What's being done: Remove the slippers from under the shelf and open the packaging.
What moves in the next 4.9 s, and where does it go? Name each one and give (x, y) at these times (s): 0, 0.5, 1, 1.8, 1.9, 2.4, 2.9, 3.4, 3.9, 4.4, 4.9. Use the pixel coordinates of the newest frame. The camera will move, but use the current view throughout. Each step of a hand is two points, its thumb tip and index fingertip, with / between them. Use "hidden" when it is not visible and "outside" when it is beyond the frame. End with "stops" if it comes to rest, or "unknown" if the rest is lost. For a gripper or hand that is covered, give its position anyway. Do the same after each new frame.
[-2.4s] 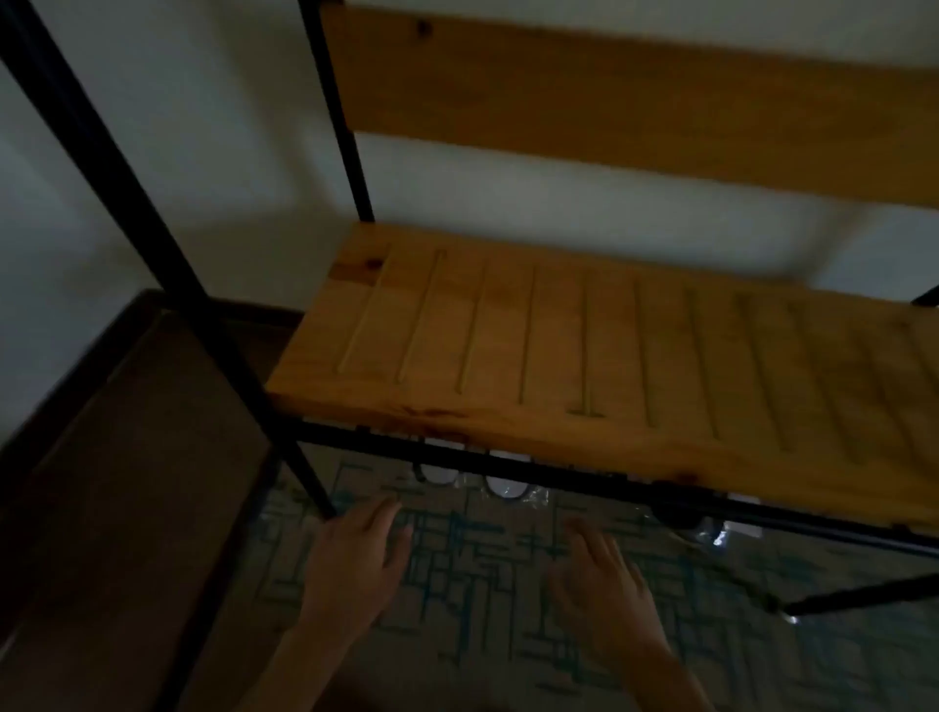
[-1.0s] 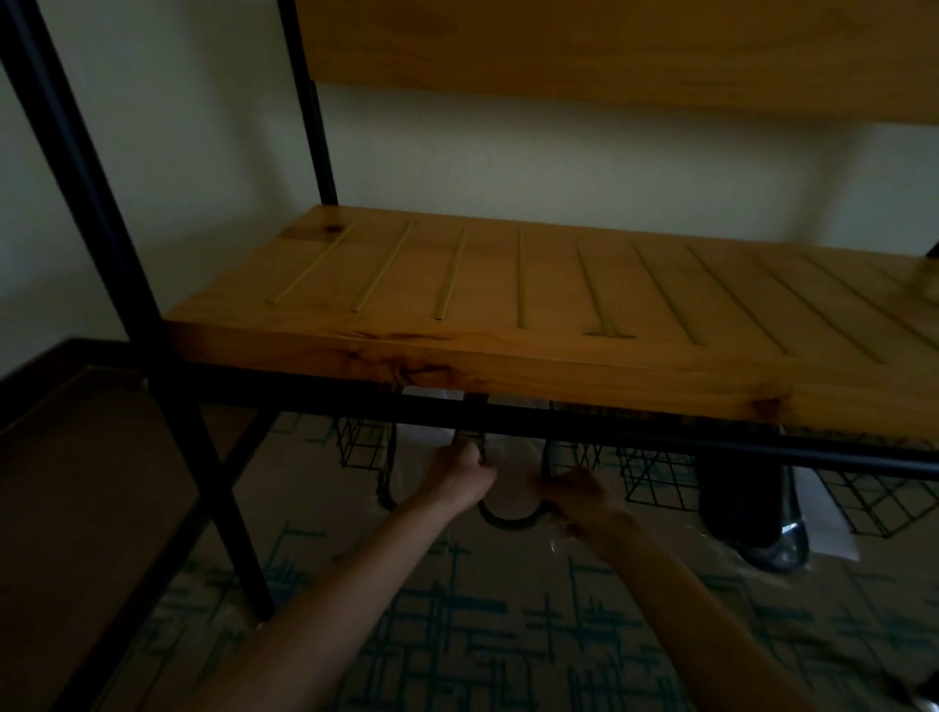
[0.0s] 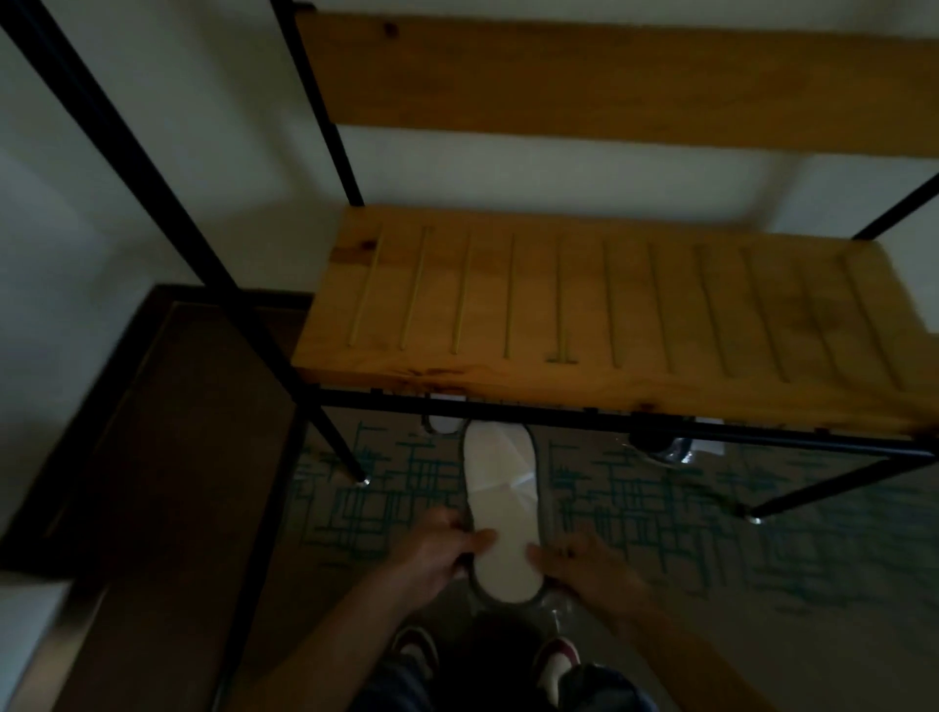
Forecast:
white slipper with gray trim: (502, 509) (621, 226) hidden hidden hidden hidden hidden hidden hidden hidden hidden
clear plastic slipper bag: (502, 514) (616, 252) hidden hidden hidden hidden hidden hidden hidden hidden hidden
left hand: (499, 541)/(496, 536) (657, 355)/(594, 314) unknown
right hand: (525, 551)/(524, 572) (816, 494)/(869, 564) unknown

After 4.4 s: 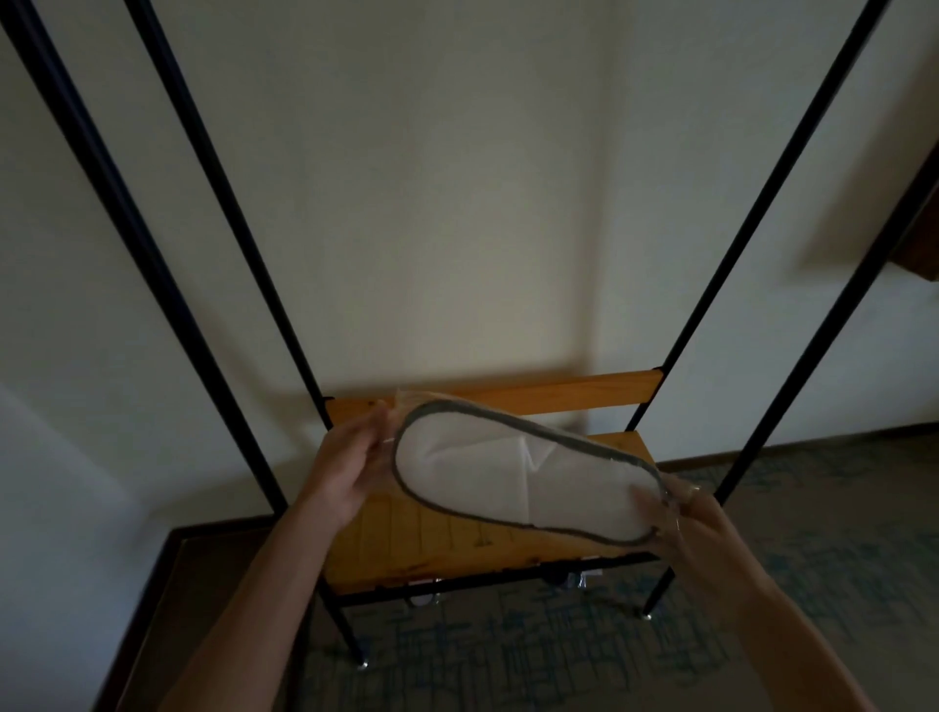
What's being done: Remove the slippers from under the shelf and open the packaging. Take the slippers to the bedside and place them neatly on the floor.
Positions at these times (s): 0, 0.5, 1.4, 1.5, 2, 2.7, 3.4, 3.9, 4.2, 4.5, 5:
white slipper with gray trim: (528, 474) (532, 479) (671, 456) (655, 460) (576, 490) (536, 519) (543, 489) (662, 508) (731, 535) (819, 643) outside
white slipper with gray trim: hidden hidden hidden hidden (569, 496) (530, 524) (574, 522) (624, 519) (669, 517) (717, 577) outside
clear plastic slipper bag: (525, 473) (502, 473) (410, 439) (419, 445) (441, 492) (449, 517) (449, 517) (449, 517) (449, 517) (449, 517) hidden
left hand: (391, 403)/(409, 423) (390, 443)/(406, 447) (342, 487)/(342, 485) (368, 504)/(367, 497) (449, 537)/(459, 560) (455, 584)/(451, 586) (534, 482)/(539, 489) (633, 486)/(657, 500) (677, 518)/(685, 516) (712, 559)/(723, 555) outside
right hand: (631, 492)/(613, 479) (626, 494)/(610, 482) (748, 479)/(739, 473) (727, 485)/(718, 479) (624, 524)/(620, 520) (567, 552)/(562, 547) (574, 556)/(572, 545) (676, 517)/(689, 542) (747, 544)/(736, 535) (840, 665)/(844, 635) outside

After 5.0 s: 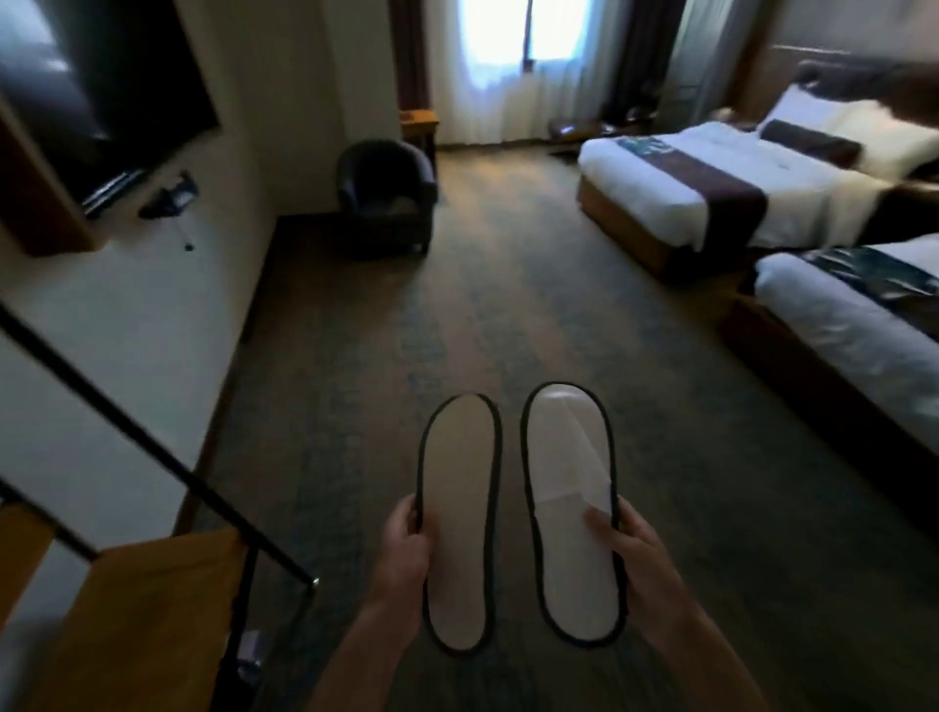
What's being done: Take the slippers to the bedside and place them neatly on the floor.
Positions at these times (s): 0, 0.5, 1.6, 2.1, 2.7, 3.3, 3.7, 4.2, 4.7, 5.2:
white slipper with gray trim: (574, 511) outside outside outside outside outside outside outside outside outside
white slipper with gray trim: (459, 521) (867, 582) outside outside outside outside outside outside outside outside
left hand: (437, 511)/(447, 502) (872, 578)/(886, 598) outside outside outside outside outside outside outside outside
right hand: (584, 512)/(577, 491) outside outside outside outside outside outside outside outside outside

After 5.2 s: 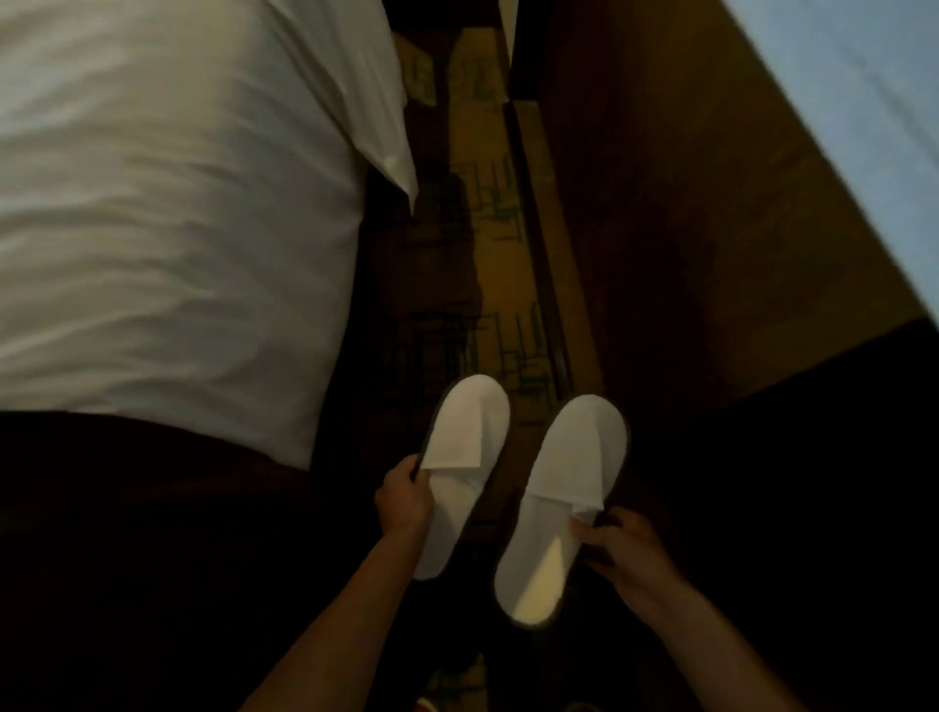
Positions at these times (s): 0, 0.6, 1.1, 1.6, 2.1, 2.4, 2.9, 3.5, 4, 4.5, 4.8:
white slipper with gray trim: (562, 506) (523, 549) (518, 544) (517, 544) (502, 552) (482, 560) (482, 563) (482, 563) (482, 563) (482, 560) (477, 549)
white slipper with gray trim: (459, 471) (479, 485) (490, 486) (481, 486) (481, 486) (481, 486) (478, 486) (431, 444) (422, 437) stops
left hand: (423, 469)/(425, 462) (457, 474)/(458, 464) (457, 470)/(460, 465) (454, 540)/(446, 544) (428, 555)/(424, 561) (406, 565)/(402, 570) (414, 497)/(411, 495) (361, 451)/(358, 445) (347, 446)/(349, 450) (419, 561)/(410, 568) (407, 559)/(398, 559)
right hand: (567, 527)/(578, 512) (518, 577)/(528, 563) (500, 570)/(496, 567) (573, 544)/(588, 532) (568, 536)/(571, 536) (547, 540)/(552, 546) (540, 480)/(547, 469) (494, 440)/(496, 431) (487, 429)/(489, 438) (537, 536)/(551, 538) (541, 539)/(547, 523)

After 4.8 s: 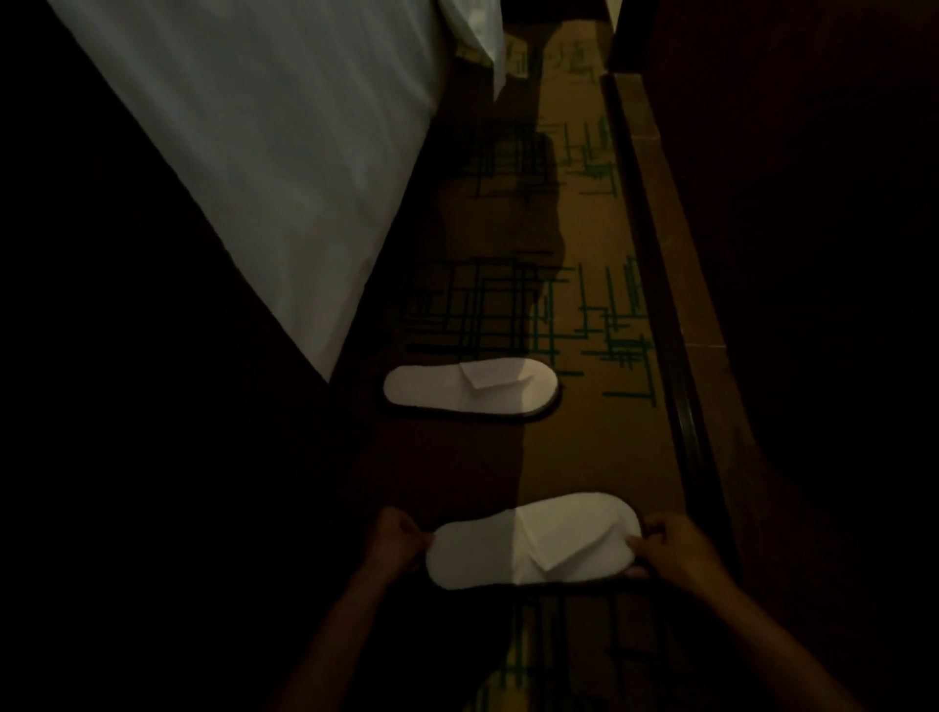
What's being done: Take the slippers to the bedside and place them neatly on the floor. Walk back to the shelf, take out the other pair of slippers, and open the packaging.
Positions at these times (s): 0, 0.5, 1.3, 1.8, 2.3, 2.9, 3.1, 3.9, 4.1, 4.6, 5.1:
white slipper with gray trim: (534, 542) (471, 459) (463, 459) (464, 454) (464, 452) (460, 445) stops
left hand: (429, 543)/(416, 535) (375, 453)/(380, 444) (366, 450)/(367, 444) (369, 449)/(375, 439) (363, 438)/(376, 438) (352, 399)/(357, 427) (25, 227)/(53, 316) unknown
right hand: (632, 551)/(640, 533) (560, 466)/(570, 462) (552, 465)/(564, 462) (554, 460)/(564, 459) (565, 472)/(572, 479) (611, 396)/(639, 422) (607, 257)/(642, 308) unknown

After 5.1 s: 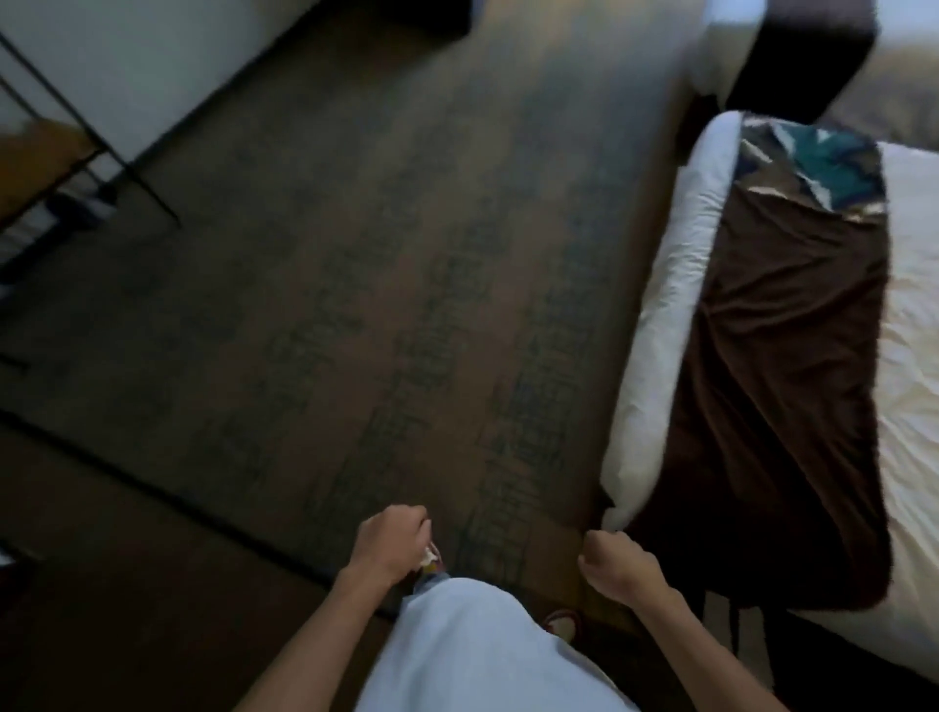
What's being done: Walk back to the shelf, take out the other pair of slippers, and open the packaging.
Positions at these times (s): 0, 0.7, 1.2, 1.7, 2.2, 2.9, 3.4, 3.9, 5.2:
left hand: (429, 518)/(418, 532) (178, 504)/(181, 518) (63, 405)/(70, 413) outside outside outside outside outside outside
right hand: (585, 554)/(587, 561) (298, 408)/(310, 412) (166, 319)/(180, 323) (98, 279)/(117, 288) (11, 227)/(31, 235) outside outside (1, 283)/(14, 287) outside

